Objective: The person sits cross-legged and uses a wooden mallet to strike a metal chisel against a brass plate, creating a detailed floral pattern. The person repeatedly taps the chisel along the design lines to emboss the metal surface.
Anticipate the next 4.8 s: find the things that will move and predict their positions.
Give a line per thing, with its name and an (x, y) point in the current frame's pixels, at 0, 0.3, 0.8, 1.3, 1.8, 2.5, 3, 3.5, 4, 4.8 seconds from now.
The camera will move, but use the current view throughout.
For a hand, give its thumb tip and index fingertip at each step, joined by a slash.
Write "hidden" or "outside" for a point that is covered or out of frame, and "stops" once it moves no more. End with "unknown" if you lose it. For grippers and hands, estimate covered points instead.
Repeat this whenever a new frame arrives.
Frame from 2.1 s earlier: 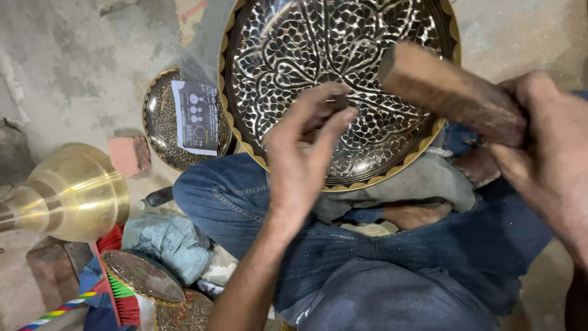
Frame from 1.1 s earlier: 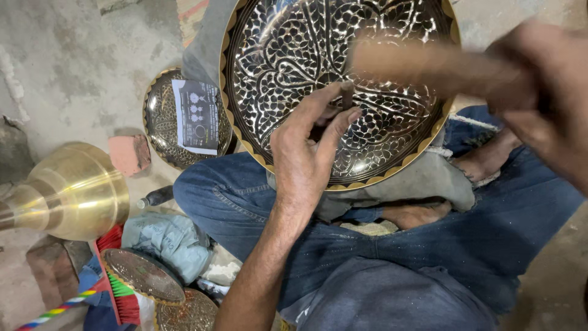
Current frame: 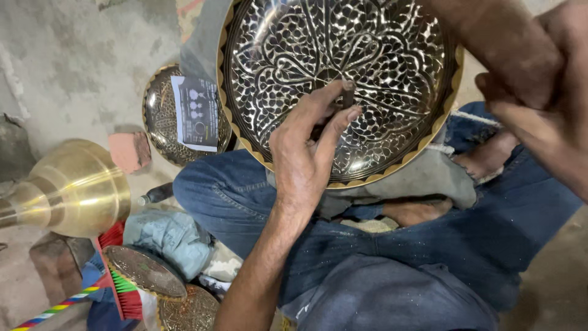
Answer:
wooden mallet stick: (496, 39) (431, 88) (446, 73) (443, 79) (431, 90) (426, 92) (572, 62) (566, 51) (575, 72) (581, 41)
small metal chisel: (348, 95) (347, 98) (350, 98) (346, 99) (343, 98) (338, 106) (223, 162) (246, 155) (256, 164) (343, 127)
left hand: (351, 112)/(341, 84) (352, 113)/(340, 84) (353, 115)/(346, 85) (352, 119)/(343, 89) (351, 117)/(338, 88) (341, 118)/(330, 91) (230, 159)/(216, 156) (258, 152)/(242, 149) (268, 157)/(248, 148) (358, 137)/(345, 115)
right hand: (482, 105)/(492, 56) (491, 121)/(491, 77) (480, 129)/(492, 80) (493, 120)/(500, 81) (477, 135)/(485, 80) (477, 125)/(476, 86) (511, 97)/(554, 69) (491, 100)/(561, 75) (501, 102)/outside (492, 91)/(572, 62)

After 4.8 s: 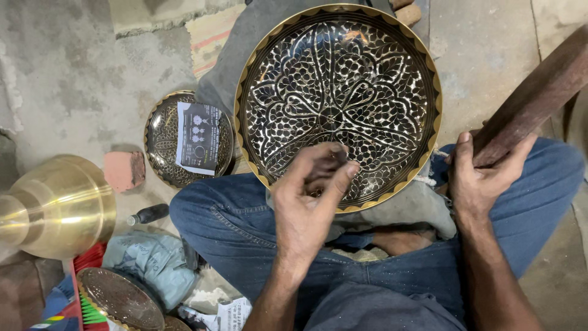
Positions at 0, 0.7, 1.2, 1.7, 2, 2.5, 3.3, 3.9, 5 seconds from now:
wooden mallet stick: (535, 101) (505, 96) (452, 122) (403, 70) (391, 66) (393, 54) (416, 21) (390, 64) (392, 76)
small metal chisel: (338, 159) (307, 126) (334, 101) (336, 94) (332, 98) (333, 99) (333, 99) (334, 102) (335, 106)
large engraved black and brass plate: (336, 111) (336, 111) (359, 107) stops
left hand: (351, 168)/(339, 148) (320, 135)/(307, 118) (342, 112)/(328, 94) (343, 108)/(330, 88) (339, 110)/(329, 97) (337, 112)/(326, 90) (342, 112)/(330, 93) (339, 115)/(330, 94) (337, 116)/(329, 91)
right hand: (466, 137)/(529, 117) (455, 131)/(496, 110) (443, 167)/(478, 159) (454, 97)/(453, 49) (435, 80)/(442, 45) (440, 59)/(436, 26) (428, 66)/(428, 23) (435, 74)/(426, 29) (439, 91)/(448, 61)

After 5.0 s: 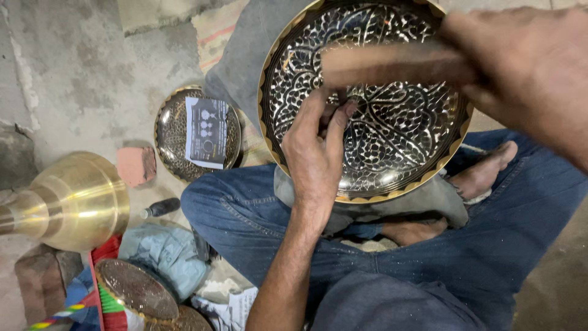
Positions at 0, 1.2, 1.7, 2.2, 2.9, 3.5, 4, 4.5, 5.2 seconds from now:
wooden mallet stick: (401, 64) (408, 52) (427, 31) (412, 73) (412, 76) (419, 47) (411, 87) (415, 85) (423, 93)
left hand: (344, 106)/(335, 82) (347, 107)/(336, 86) (345, 107)/(336, 82) (348, 108)/(337, 82) (347, 110)/(339, 85) (347, 112)/(339, 86) (347, 115)/(337, 89) (352, 114)/(342, 86) (352, 116)/(342, 89)
right hand: (449, 78)/(458, 47) (463, 68)/(460, 35) (450, 76)/(456, 36) (468, 92)/(471, 60) (462, 99)/(465, 62) (457, 103)/(464, 52) (462, 115)/(465, 77) (467, 118)/(472, 82) (477, 125)/(474, 92)

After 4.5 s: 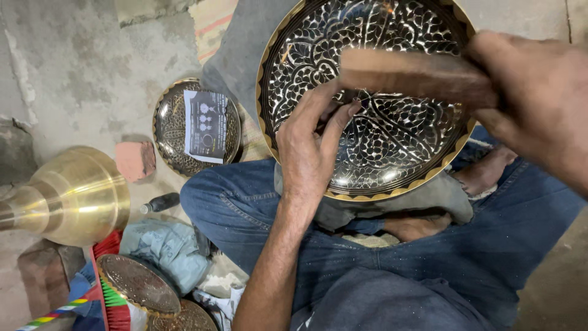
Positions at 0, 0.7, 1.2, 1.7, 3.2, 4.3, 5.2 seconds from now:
wooden mallet stick: (419, 76) (427, 85) (414, 83) (397, 56) (389, 37) (398, 51) (404, 69)
small metal chisel: (348, 96) (349, 98) (332, 108) (331, 101) (332, 98) (335, 100) (332, 105)
left hand: (354, 107)/(344, 78) (354, 109)/(344, 81) (343, 113)/(329, 88) (341, 110)/(327, 89) (341, 114)/(328, 91) (343, 117)/(330, 92) (340, 119)/(327, 97)
right hand: (472, 110)/(479, 72) (482, 118)/(480, 83) (485, 107)/(473, 56) (455, 63)/(451, 34) (450, 78)/(441, 29) (455, 90)/(450, 47) (468, 91)/(461, 50)

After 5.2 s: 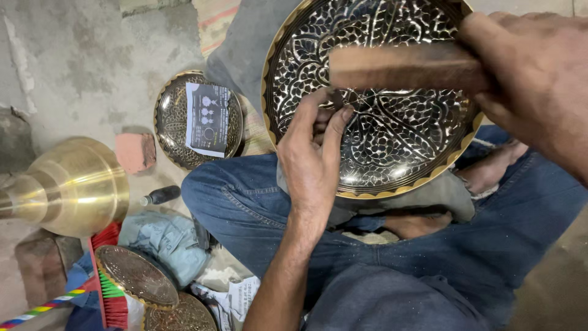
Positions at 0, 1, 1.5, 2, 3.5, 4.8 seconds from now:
wooden mallet stick: (409, 67) (414, 92) (401, 110) (406, 88) (393, 69) (395, 85)
small metal chisel: (335, 101) (336, 129) (338, 139) (342, 134) (337, 106) (336, 115)
left hand: (343, 115)/(331, 93) (344, 131)/(332, 109) (348, 142)/(334, 125) (349, 143)/(335, 132) (346, 116)/(330, 98) (344, 119)/(329, 102)
right hand: (473, 90)/(467, 49) (482, 111)/(468, 59) (477, 130)/(466, 83) (475, 132)/(471, 92) (447, 78)/(455, 47) (447, 78)/(446, 52)

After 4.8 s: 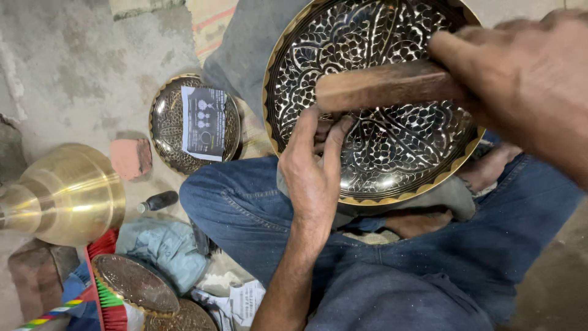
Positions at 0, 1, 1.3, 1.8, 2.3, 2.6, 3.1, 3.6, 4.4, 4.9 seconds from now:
wooden mallet stick: (393, 85) (388, 63) (394, 64) (407, 90) (396, 73) (399, 92) (393, 64) (394, 75) (400, 83) (397, 64)
left hand: (343, 121)/(327, 103) (345, 126)/(330, 108) (348, 128)/(335, 111) (350, 130)/(336, 112) (345, 129)/(333, 112) (345, 130)/(333, 112) (347, 130)/(335, 116) (344, 131)/(334, 114) (345, 134)/(335, 120) (349, 133)/(335, 117)
right hand: (446, 78)/(445, 52) (452, 96)/(444, 52) (458, 99)/(462, 53) (476, 106)/(467, 72) (455, 99)/(449, 55) (452, 107)/(451, 72) (449, 107)/(449, 64) (451, 94)/(447, 57) (462, 108)/(454, 67) (449, 96)/(444, 54)

